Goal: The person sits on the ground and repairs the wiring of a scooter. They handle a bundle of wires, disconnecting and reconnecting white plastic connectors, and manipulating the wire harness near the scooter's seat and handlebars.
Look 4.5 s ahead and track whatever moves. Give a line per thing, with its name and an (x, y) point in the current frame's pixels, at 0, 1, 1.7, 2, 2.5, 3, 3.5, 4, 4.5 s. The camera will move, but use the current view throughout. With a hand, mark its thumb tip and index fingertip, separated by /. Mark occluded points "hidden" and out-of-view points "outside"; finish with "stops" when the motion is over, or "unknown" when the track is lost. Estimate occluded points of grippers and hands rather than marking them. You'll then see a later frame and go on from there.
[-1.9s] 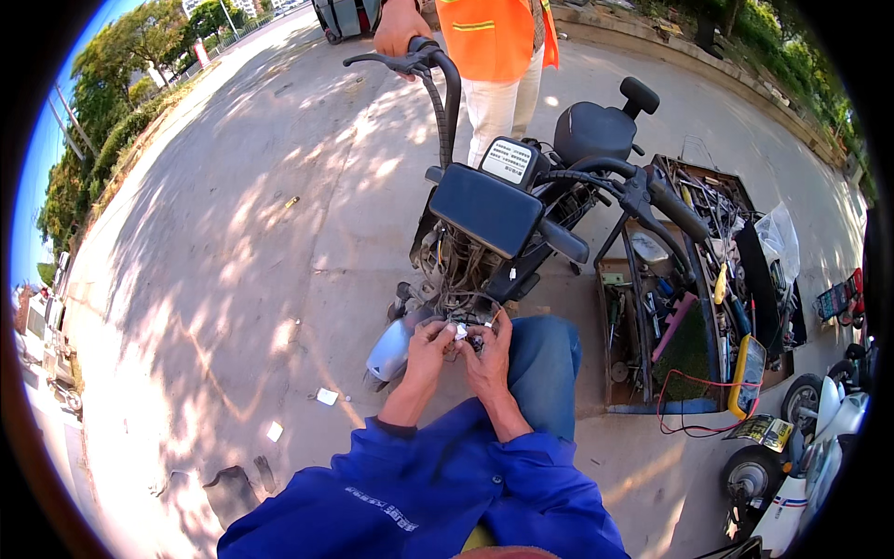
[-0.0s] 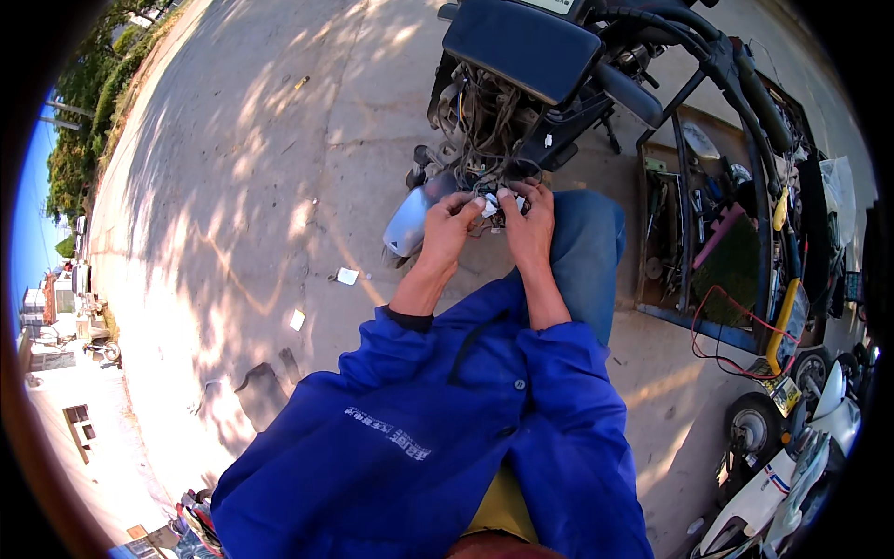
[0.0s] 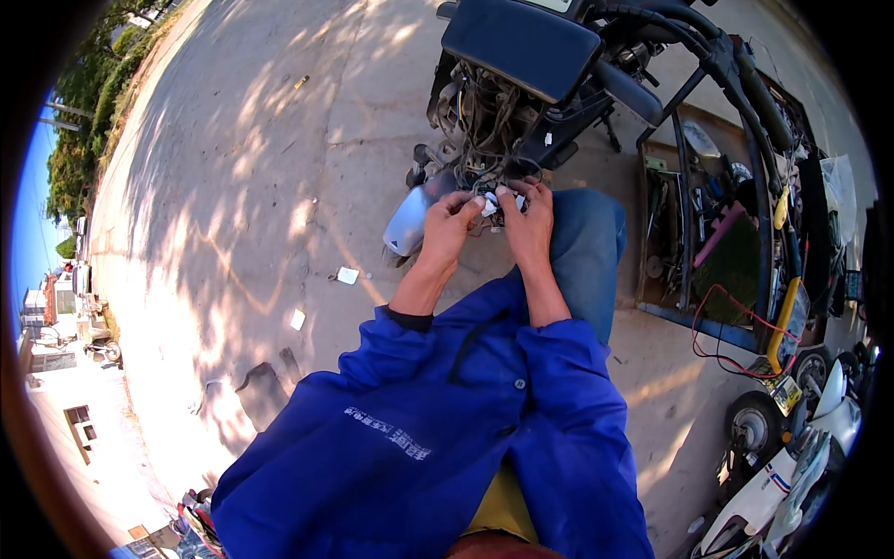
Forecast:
left hand: (480, 200)/(482, 202) (475, 200)/(479, 203) (476, 200)/(479, 202) (475, 200)/(479, 202) (475, 200)/(480, 203) (475, 201)/(479, 204) (473, 199)/(467, 198) (476, 199)/(474, 199) (474, 176)/(472, 184)
right hand: (505, 191)/(513, 186) (510, 194)/(502, 196) (507, 200)/(502, 192) (507, 202)/(502, 191) (508, 201)/(504, 190) (507, 202)/(510, 188) (509, 205)/(516, 186) (486, 224)/(503, 192) (483, 212)/(498, 182)

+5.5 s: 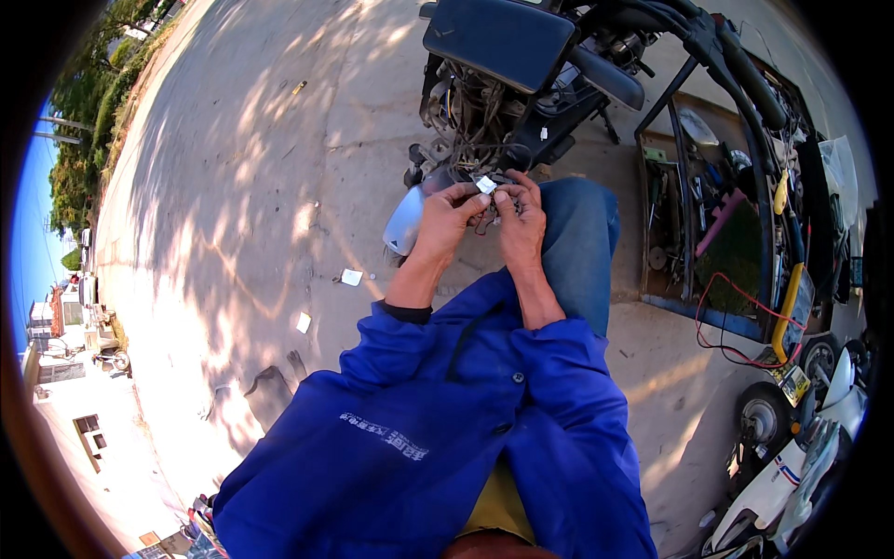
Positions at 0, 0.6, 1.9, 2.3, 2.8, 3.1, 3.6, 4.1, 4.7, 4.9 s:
left hand: (486, 194)/(488, 193) (480, 194)/(484, 197) (475, 185)/(477, 201) (466, 183)/(471, 196) (467, 186)/(472, 197) (467, 187)/(473, 195) (467, 187)/(472, 197) (469, 188)/(472, 199) (474, 197)/(476, 197) (474, 196)/(476, 196)
right hand: (499, 195)/(496, 193) (487, 202)/(491, 192) (485, 211)/(491, 203) (483, 210)/(487, 199) (486, 207)/(485, 198) (488, 205)/(489, 200) (484, 207)/(486, 203) (484, 208)/(485, 205) (492, 205)/(498, 199) (491, 205)/(496, 200)

